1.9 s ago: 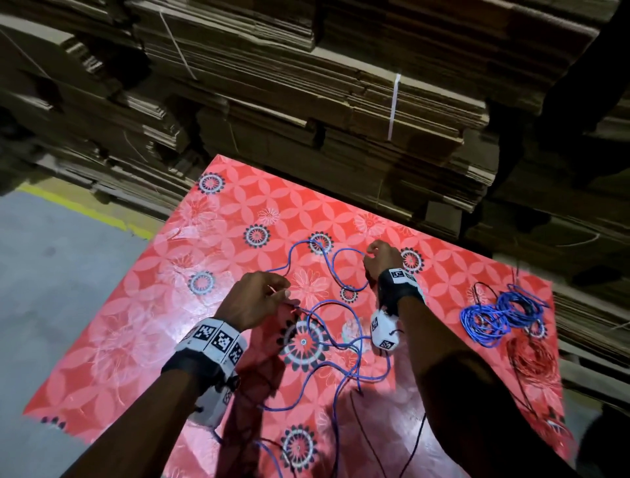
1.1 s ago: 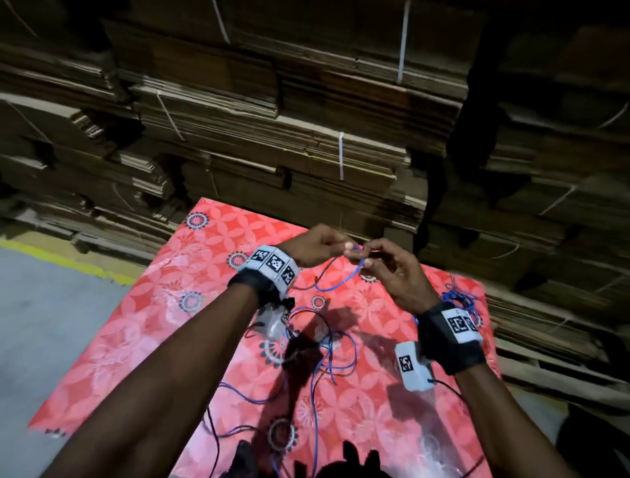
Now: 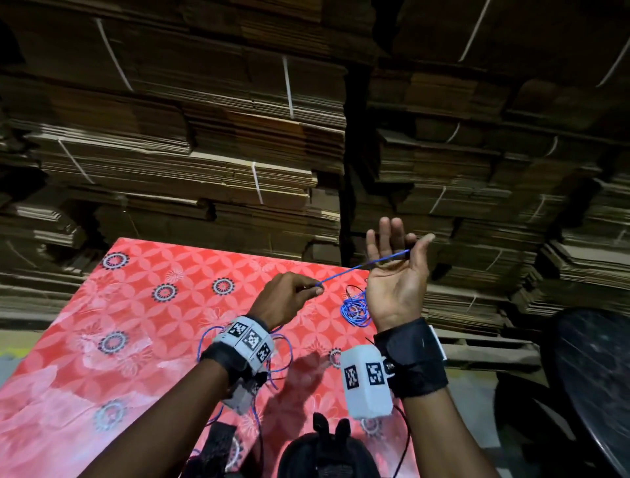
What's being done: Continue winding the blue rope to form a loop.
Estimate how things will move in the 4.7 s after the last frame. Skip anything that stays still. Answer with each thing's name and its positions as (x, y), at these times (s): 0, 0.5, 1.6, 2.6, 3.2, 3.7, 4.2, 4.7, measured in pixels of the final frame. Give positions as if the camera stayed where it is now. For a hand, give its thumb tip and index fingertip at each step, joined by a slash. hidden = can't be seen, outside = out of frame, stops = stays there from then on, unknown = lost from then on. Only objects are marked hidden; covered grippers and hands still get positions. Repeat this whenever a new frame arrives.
blue rope: (364, 264) (373, 271) (411, 248) (395, 287) (415, 281) (367, 301) (424, 264) (385, 292)
left hand: (320, 286)/(321, 286) (328, 273)/(317, 274) (354, 300)/(343, 314) (342, 281)/(343, 302) (340, 290)/(333, 301) (342, 248)/(335, 253) (359, 326)/(351, 334) (338, 285)/(330, 285)
right hand: (426, 236)/(409, 236) (364, 263)/(352, 272) (405, 238)/(389, 256) (409, 268)/(407, 274) (392, 272)/(386, 287) (369, 308)/(360, 327) (441, 245)/(445, 249) (364, 293)/(362, 310)

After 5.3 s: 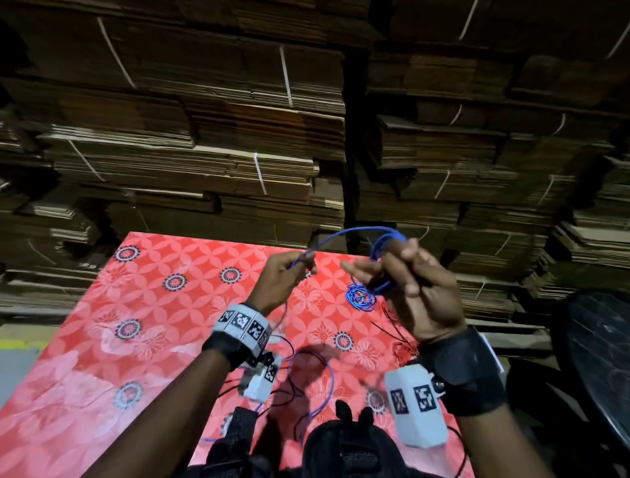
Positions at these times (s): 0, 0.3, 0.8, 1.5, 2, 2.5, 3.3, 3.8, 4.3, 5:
blue rope: (386, 251) (417, 228) (386, 260) (377, 259) (391, 248) (351, 297) (396, 242) (368, 262) (369, 267) (353, 284)
left hand: (315, 252)/(315, 271) (342, 298)/(336, 315) (328, 272)/(319, 281) (342, 261)/(344, 280) (328, 311)/(340, 309) (313, 268)/(304, 261) (355, 307)/(354, 297) (307, 287)/(304, 280) (305, 294)/(290, 284) (286, 270)/(290, 271)
right hand: (395, 247)/(389, 254) (440, 213)/(447, 214) (365, 262)/(364, 278) (398, 235)/(388, 243) (368, 245)/(346, 241) (335, 308)/(342, 335) (397, 223)/(376, 228) (344, 273)/(354, 283) (343, 285)/(356, 285) (351, 264)/(349, 281)

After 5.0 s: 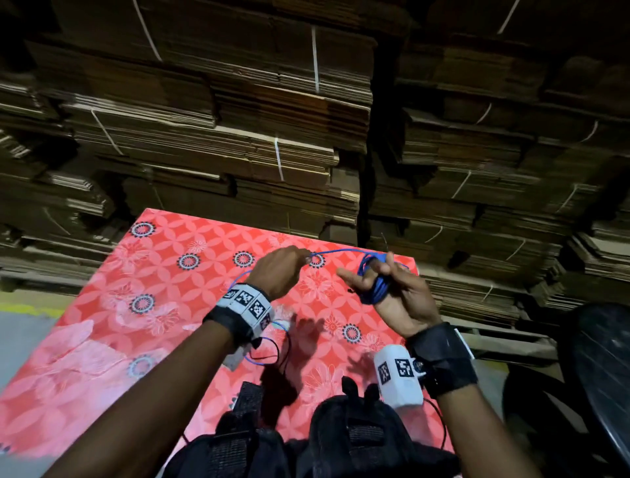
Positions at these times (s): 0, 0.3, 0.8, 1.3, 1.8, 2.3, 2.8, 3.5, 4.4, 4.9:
blue rope: (374, 277) (403, 237) (429, 258) (368, 300) (415, 261) (441, 273) (385, 316) (425, 283) (397, 310) (389, 287)
left hand: (304, 258)/(308, 260) (345, 295)/(349, 304) (339, 288)/(333, 292) (325, 236)/(319, 235) (369, 293)/(359, 304) (370, 309)/(350, 313) (362, 263)/(349, 264) (377, 337)/(375, 341) (333, 291)/(325, 285) (334, 287)/(329, 295)
right hand: (378, 256)/(375, 273) (428, 216)/(422, 221) (396, 256)/(400, 280) (355, 304)/(360, 332) (448, 234)/(441, 245) (414, 267)/(396, 278) (370, 322)/(379, 353) (446, 256)/(441, 266) (368, 319)/(384, 336) (408, 276)/(402, 293)

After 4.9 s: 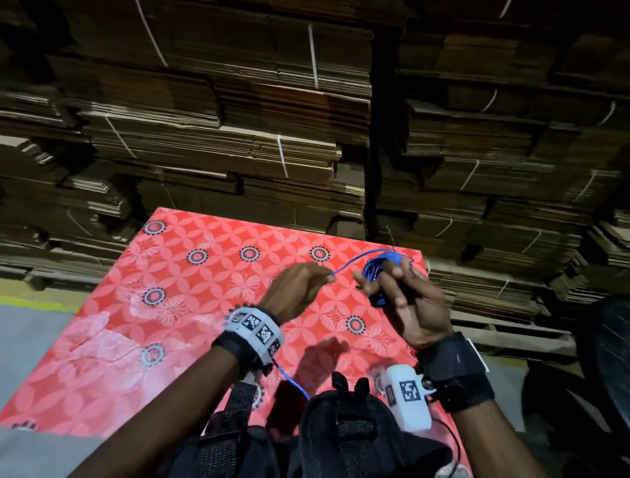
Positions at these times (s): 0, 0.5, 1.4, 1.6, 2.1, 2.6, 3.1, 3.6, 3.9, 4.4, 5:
blue rope: (381, 273) (387, 238) (367, 280) (372, 268) (378, 244) (353, 291) (342, 300) (338, 293) (321, 284) (330, 280) (329, 279)
left hand: (330, 275)/(326, 283) (356, 302)/(349, 305) (313, 269)/(315, 272) (330, 273)/(338, 274) (343, 302)/(343, 309) (339, 280)/(333, 283) (333, 277)/(352, 276) (331, 269)/(344, 265) (315, 256)/(326, 258) (324, 266)/(316, 245) (321, 265)/(324, 250)
right hand: (395, 260)/(390, 277) (367, 235)/(347, 246) (359, 287)/(363, 299) (387, 255)/(380, 261) (359, 241)/(342, 243) (344, 279)/(345, 310) (339, 295)/(343, 309) (333, 281)/(331, 284) (326, 276)/(320, 265) (335, 265)/(325, 256) (329, 262)/(317, 258)

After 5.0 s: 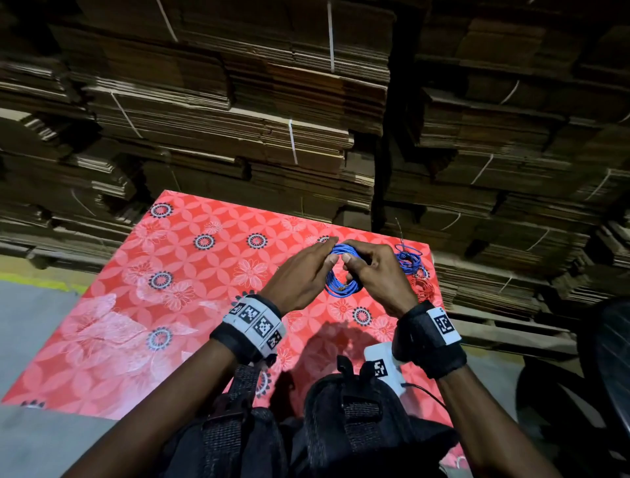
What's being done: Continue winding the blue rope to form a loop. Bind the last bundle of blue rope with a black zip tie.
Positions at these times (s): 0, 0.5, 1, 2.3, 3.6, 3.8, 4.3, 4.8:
blue rope: (344, 270) (337, 257) (343, 253) (358, 316) (367, 318) (363, 311) (353, 291) (340, 260)
black zip tie: hidden hidden hidden hidden hidden (417, 301) (417, 265) (379, 242)
left hand: (337, 256)/(339, 240) (330, 239)/(329, 250) (334, 234)/(345, 244) (350, 299)/(349, 313) (360, 304)/(359, 318) (355, 298)/(354, 312) (346, 272)/(344, 292) (331, 241)/(334, 262)
right hand: (345, 253)/(333, 248) (337, 245)/(329, 238) (349, 243)/(337, 232) (415, 337)/(410, 338) (411, 306)/(407, 311) (413, 292)/(412, 292) (421, 265)/(424, 259) (374, 247)/(378, 242)

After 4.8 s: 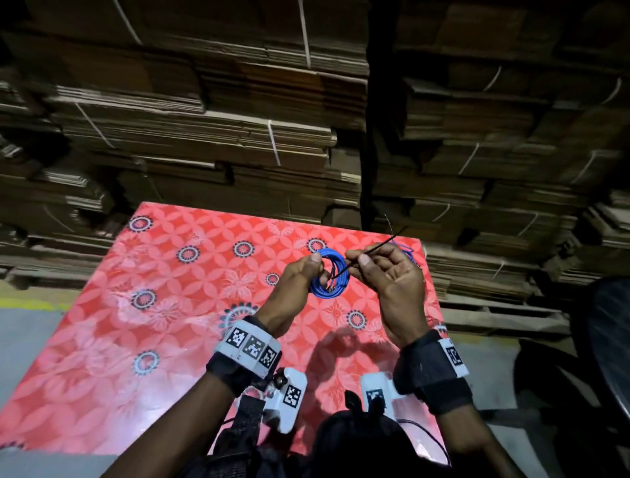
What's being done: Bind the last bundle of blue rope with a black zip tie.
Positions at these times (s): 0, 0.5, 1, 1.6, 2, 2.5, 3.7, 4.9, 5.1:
blue rope: (329, 273) (324, 265) (331, 271) (342, 276) (348, 276) (345, 266) (341, 252) (341, 259) (339, 258)
black zip tie: (367, 252) (337, 261) (339, 279) (350, 265) (371, 260) (357, 253) (353, 245) (344, 248) (344, 249)
left hand: (317, 253)/(322, 275) (320, 247)/(333, 259) (323, 255)/(328, 272) (339, 262)/(353, 257) (345, 265)/(352, 267) (343, 259)/(347, 263) (342, 255)/(342, 254) (343, 264)/(344, 264) (341, 266)/(344, 261)
right hand: (363, 258)/(366, 252) (344, 265)/(349, 260) (342, 285)/(345, 283) (361, 272)/(365, 268) (377, 254)/(383, 236) (366, 257)/(363, 249) (365, 249)/(360, 243) (354, 252)/(348, 248) (351, 253)/(345, 250)

